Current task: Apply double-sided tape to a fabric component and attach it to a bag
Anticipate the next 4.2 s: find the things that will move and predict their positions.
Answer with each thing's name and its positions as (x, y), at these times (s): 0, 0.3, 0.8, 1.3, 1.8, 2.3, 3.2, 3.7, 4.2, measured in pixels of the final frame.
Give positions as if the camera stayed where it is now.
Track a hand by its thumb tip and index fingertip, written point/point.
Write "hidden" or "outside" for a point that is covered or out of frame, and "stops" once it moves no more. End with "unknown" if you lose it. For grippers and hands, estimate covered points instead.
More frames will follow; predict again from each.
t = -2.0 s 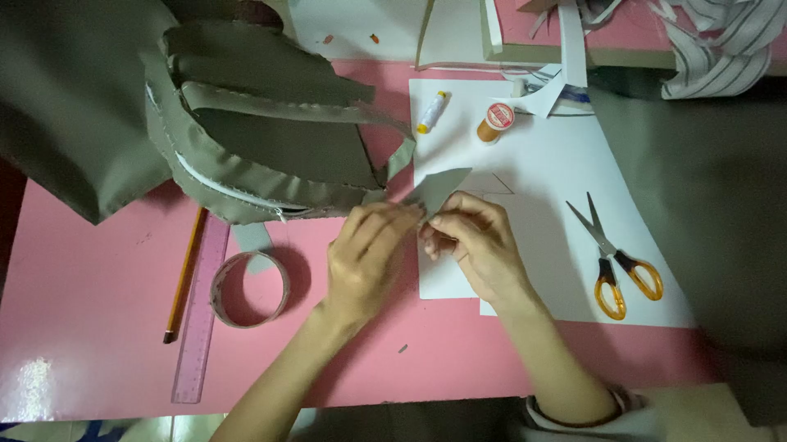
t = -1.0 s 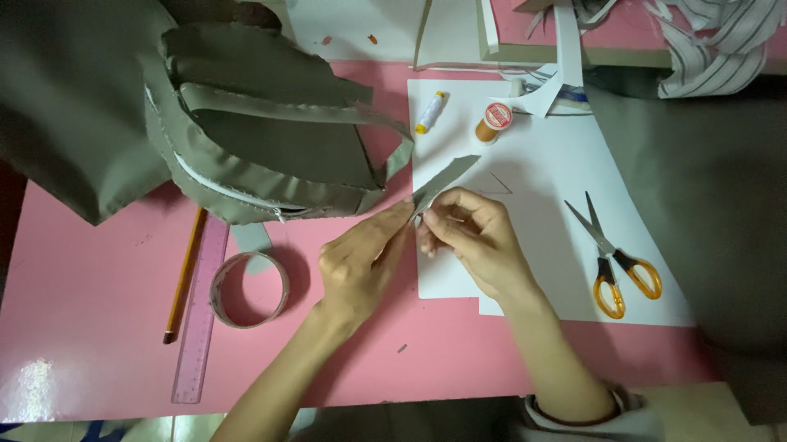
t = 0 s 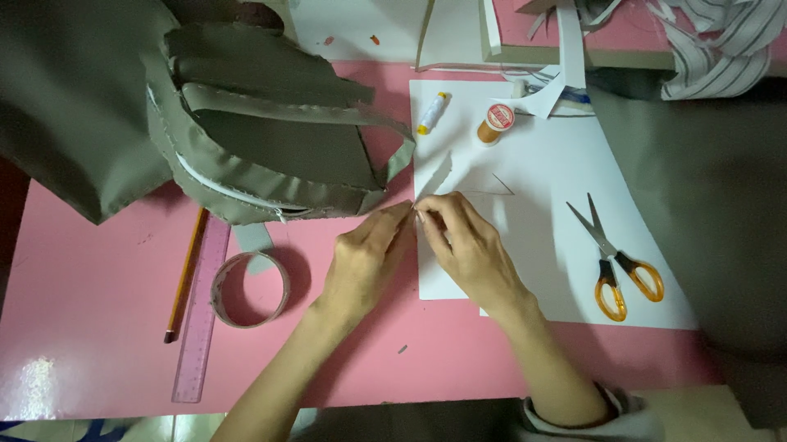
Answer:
small olive fabric square with white back: (430, 184) (434, 187) (437, 185) (436, 188) (445, 190) (445, 186) (447, 194) (440, 194) (433, 209)
white tape backing strip: hidden hidden hidden hidden hidden (417, 208) (425, 205) (430, 204) (461, 186)
left hand: (409, 225)/(411, 207) (409, 232)/(408, 211) (409, 220)/(411, 214) (405, 226)/(408, 214) (405, 228)/(408, 218) (407, 216)/(411, 206) (416, 230)/(425, 211) (401, 217)/(407, 204) (395, 202)/(406, 193)
right hand: (425, 214)/(419, 205) (419, 218)/(417, 212) (420, 218)/(419, 210) (423, 218)/(419, 211) (417, 224)/(418, 215) (424, 209)/(424, 204) (422, 222)/(425, 220) (444, 214)/(445, 211) (491, 185)/(489, 184)

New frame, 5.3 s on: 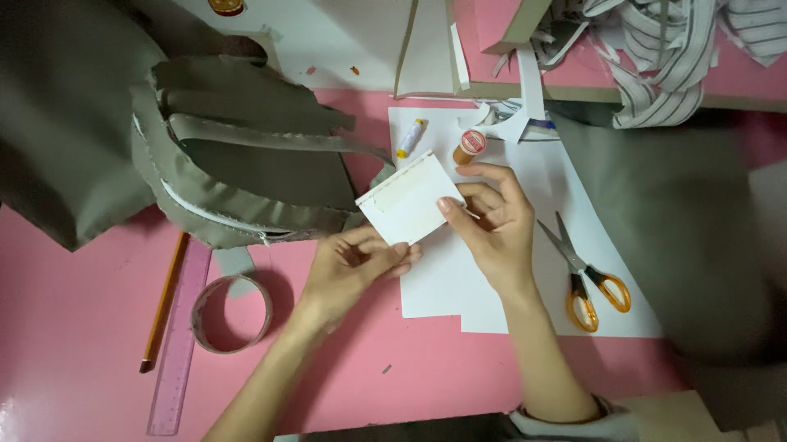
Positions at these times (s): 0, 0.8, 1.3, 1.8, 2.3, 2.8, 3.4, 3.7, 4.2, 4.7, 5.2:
small olive fabric square with white back: (409, 200) (388, 192) (386, 197) (379, 201) (382, 203) (384, 201) (410, 205) (408, 210) (430, 182) (455, 190) (470, 212)
small olive fabric backpack: (252, 155) (252, 155) (252, 155) (252, 155) (252, 155) (252, 155) (252, 155) (252, 155) (252, 155) (252, 155) (267, 133)
left hand: (410, 246)/(411, 239) (397, 234)/(394, 230) (392, 246)/(387, 241) (386, 246)/(391, 249) (392, 247)/(391, 254) (390, 245)/(390, 245) (397, 239)/(405, 234) (386, 232)/(403, 237) (369, 227)/(390, 223) (219, 294)/(182, 317) (242, 203)/(244, 200)
right hand: (445, 203)/(466, 171) (405, 228)/(406, 226) (403, 228)/(403, 222) (403, 231)/(395, 225) (410, 231)/(402, 227) (410, 225)/(407, 222) (500, 152)/(515, 142) (496, 171)/(526, 127) (447, 198)/(458, 198) (457, 206)/(453, 183) (447, 234)/(448, 221)

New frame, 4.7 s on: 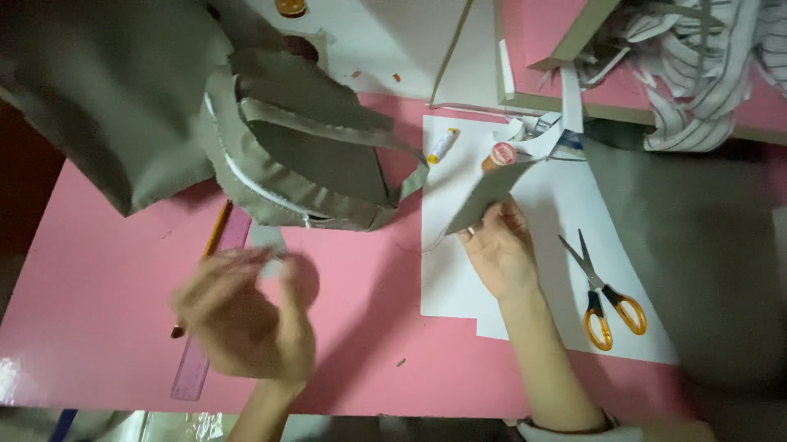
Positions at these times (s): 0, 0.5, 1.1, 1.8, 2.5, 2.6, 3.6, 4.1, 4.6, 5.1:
small olive fabric square with white back: (488, 194) (503, 215) (371, 211) (376, 183) (416, 164) (398, 170) (377, 171) (370, 172) (376, 174) (368, 168)
small olive fabric backpack: (305, 142) (319, 126) (330, 99) (336, 91) (336, 102) (336, 101) (336, 88) stops
left hand: (278, 259)/(248, 274) (305, 180)/(305, 179) (302, 91)/(294, 108) (328, 182)/(323, 143) (331, 173)/(319, 139) (333, 173)/(322, 138) (332, 181)/(322, 142) (342, 176)/(319, 146) (351, 178)/(335, 164) (327, 169)/(288, 130)
right hand: (489, 209)/(487, 188) (479, 233)/(480, 222) (398, 224)/(403, 219) (402, 189)/(403, 195) (432, 171)/(430, 174) (419, 175)/(419, 180) (402, 175)/(407, 180) (397, 175)/(402, 182) (408, 171)/(414, 170) (401, 143)/(396, 140)

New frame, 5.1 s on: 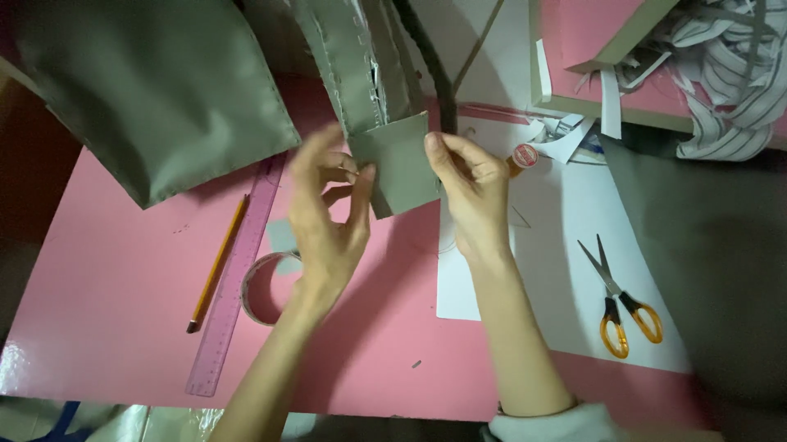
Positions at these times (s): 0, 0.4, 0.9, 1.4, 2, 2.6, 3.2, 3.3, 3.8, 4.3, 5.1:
small olive fabric square with white back: (398, 165) (400, 158) (401, 157) (400, 164) (398, 160) (402, 166) (401, 230) (401, 242) (374, 245) (373, 243) (346, 247)
small olive fabric backpack: (363, 80) (364, 79) (367, 74) (365, 71) (360, 70) (353, 80) (403, 133) (404, 153) (396, 171) (399, 166) (402, 164)
left hand: (362, 165)/(328, 124) (394, 199)/(353, 124) (398, 206)/(356, 123) (403, 210)/(353, 125) (391, 189)/(366, 169) (388, 190)/(381, 207) (378, 226)/(376, 237) (370, 237)/(374, 239) (336, 246)/(350, 234) (344, 239)/(351, 240) (317, 250)/(319, 253)
right hand: (435, 141)/(428, 137) (433, 132)/(428, 132) (432, 136)/(428, 136) (428, 146)/(440, 166) (420, 143)/(431, 138) (420, 150)/(426, 158) (395, 201)/(375, 182) (393, 220)/(374, 199) (406, 226)/(394, 227) (385, 228)/(389, 232) (357, 243)/(354, 233)

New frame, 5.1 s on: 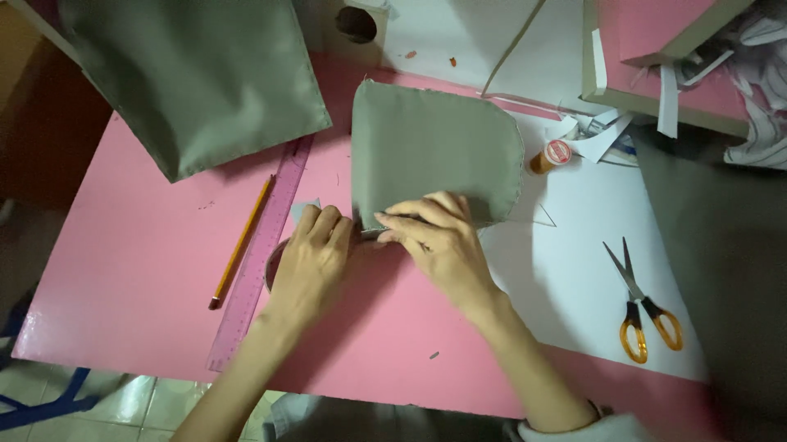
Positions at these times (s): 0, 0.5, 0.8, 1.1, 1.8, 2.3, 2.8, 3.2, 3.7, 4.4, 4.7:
small olive fabric square with white back: (373, 236) (373, 235) (419, 228) (442, 229) (398, 229) (436, 248) (437, 247) (435, 248) (434, 247) (440, 241) (438, 241)
small olive fabric backpack: (435, 155) (438, 154) (439, 157) (445, 153) (375, 136) (380, 176) (380, 171) (379, 171) (380, 172) (384, 168) (384, 167)
left hand: (341, 237)/(343, 240) (349, 231)/(355, 237) (385, 225)/(382, 218) (408, 220)/(417, 218) (373, 229)/(380, 226) (435, 319)/(433, 310) (403, 245)/(406, 235) (401, 233)/(406, 237) (401, 229)/(405, 240) (414, 234)/(421, 232) (427, 233)/(413, 247)
right hand: (387, 232)/(384, 222) (382, 216)/(389, 232) (452, 206)/(443, 196) (569, 201)/(555, 189) (436, 254)/(449, 223) (466, 244)/(466, 226) (468, 238)/(468, 231) (466, 239)/(461, 234) (470, 231)/(452, 229) (460, 228)/(452, 231) (462, 232)/(449, 237)

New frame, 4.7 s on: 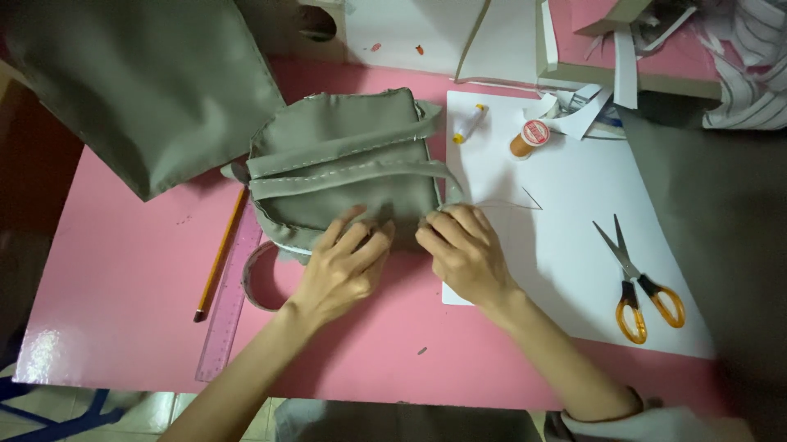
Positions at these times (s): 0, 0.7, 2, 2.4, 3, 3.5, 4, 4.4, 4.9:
small olive fabric square with white back: (406, 238) (387, 240) (425, 236) (439, 235) (443, 254) (437, 259) (422, 248) (420, 231) (435, 218)
small olive fabric backpack: (343, 168) (343, 165) (346, 169) (348, 169) (423, 144) (415, 143) (385, 138) (386, 125) (391, 118)
left hand: (390, 232)/(380, 247) (362, 232)/(364, 234) (392, 235)/(397, 231) (425, 224)/(428, 230) (420, 249)/(396, 243) (402, 257)/(389, 239) (376, 232)/(377, 253) (401, 243)/(372, 228) (398, 212)/(399, 231)
right hand: (432, 226)/(420, 233) (405, 222)/(401, 229) (470, 213)/(475, 213) (451, 247)/(454, 230) (472, 250)/(489, 229) (474, 257)/(493, 238) (461, 221)/(468, 216) (461, 216)/(473, 214) (471, 196)/(484, 202)

